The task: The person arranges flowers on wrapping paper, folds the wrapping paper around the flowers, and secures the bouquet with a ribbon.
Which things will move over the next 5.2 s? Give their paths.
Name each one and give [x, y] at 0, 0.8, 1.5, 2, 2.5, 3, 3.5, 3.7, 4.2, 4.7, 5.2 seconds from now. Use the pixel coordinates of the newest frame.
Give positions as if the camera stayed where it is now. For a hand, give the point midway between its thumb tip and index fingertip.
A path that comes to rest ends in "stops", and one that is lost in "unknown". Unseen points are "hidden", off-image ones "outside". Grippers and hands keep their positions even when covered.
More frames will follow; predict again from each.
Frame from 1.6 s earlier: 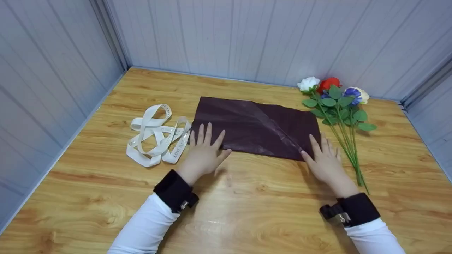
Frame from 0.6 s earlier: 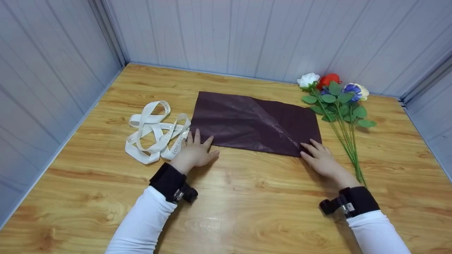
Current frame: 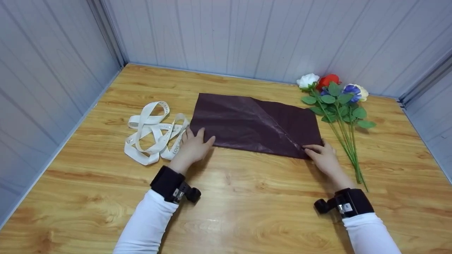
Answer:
burgundy wrapping paper: [255, 125] [256, 126] [257, 128] [258, 121] [259, 119] [264, 115] [262, 130] [259, 138] [252, 155] stops
left hand: [206, 131] [197, 121] [191, 118] [188, 115] [188, 117] [188, 124] [185, 130] [180, 125] [185, 128] [189, 134] [212, 181]
right hand: [303, 147] [317, 137] [315, 142] [316, 140] [317, 139] [333, 141] unknown

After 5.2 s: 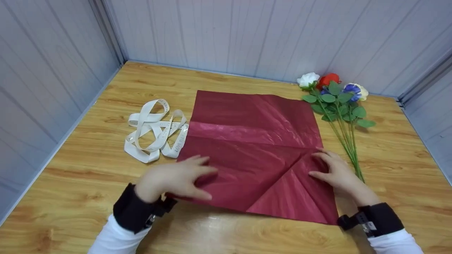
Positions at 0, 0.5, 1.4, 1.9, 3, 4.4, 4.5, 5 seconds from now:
burgundy wrapping paper: [254, 152] [254, 153] [254, 150] [254, 147] [260, 140] [257, 137] stops
left hand: [214, 179] [222, 204] [225, 192] [221, 175] [222, 154] [221, 153] [219, 153] [211, 153]
right hand: [308, 162] [304, 165] [301, 162] [301, 156] [289, 164] [279, 163] stops

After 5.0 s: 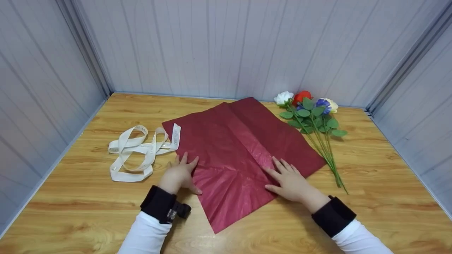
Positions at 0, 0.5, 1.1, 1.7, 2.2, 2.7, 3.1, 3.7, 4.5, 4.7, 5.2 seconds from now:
pale yellow rose: [328, 133] [328, 133] [328, 133] [328, 133] [328, 133] [328, 133] [328, 134] [328, 134] [335, 116] [333, 105] [293, 96]
left hand: [198, 173] [223, 190] [222, 192] [222, 191] [221, 191] [221, 191] [222, 191] [222, 191] [223, 194] [227, 197] [232, 202]
right hand: [262, 175] [261, 177] [263, 175] [280, 170] [284, 168] [316, 154] [327, 165] [329, 163] [329, 147] [326, 142] [288, 133]

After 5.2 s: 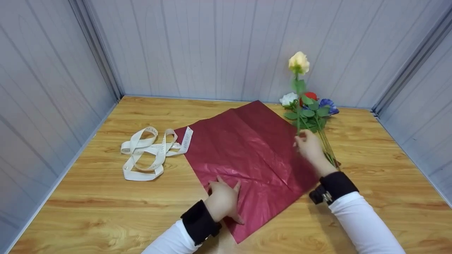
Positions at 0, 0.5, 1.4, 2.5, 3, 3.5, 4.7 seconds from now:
pale yellow rose: [299, 98] [265, 115] [259, 126] stops
right hand: [294, 134] [265, 144] [259, 155] [268, 149] [305, 147] [329, 165] [330, 161]

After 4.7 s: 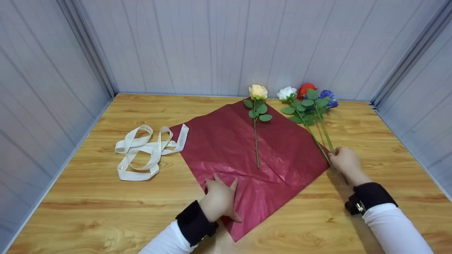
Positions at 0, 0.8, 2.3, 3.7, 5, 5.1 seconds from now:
red rose: [319, 121] [299, 89] [254, 123] stops
right hand: [328, 156] [302, 134] [261, 159] [273, 153] [322, 155] [323, 155]

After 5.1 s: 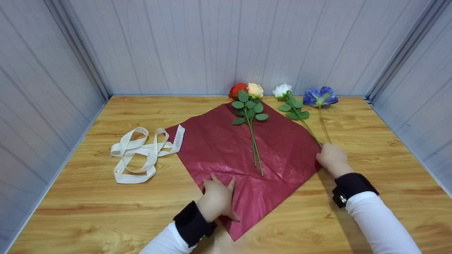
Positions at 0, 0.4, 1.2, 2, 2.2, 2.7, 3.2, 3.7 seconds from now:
white rose: [301, 120] [301, 120] [297, 113] [268, 113] [257, 117] [259, 120] [264, 123] [262, 124]
right hand: [320, 151] [321, 157] [307, 147] [262, 152] [256, 157] [252, 160] stops

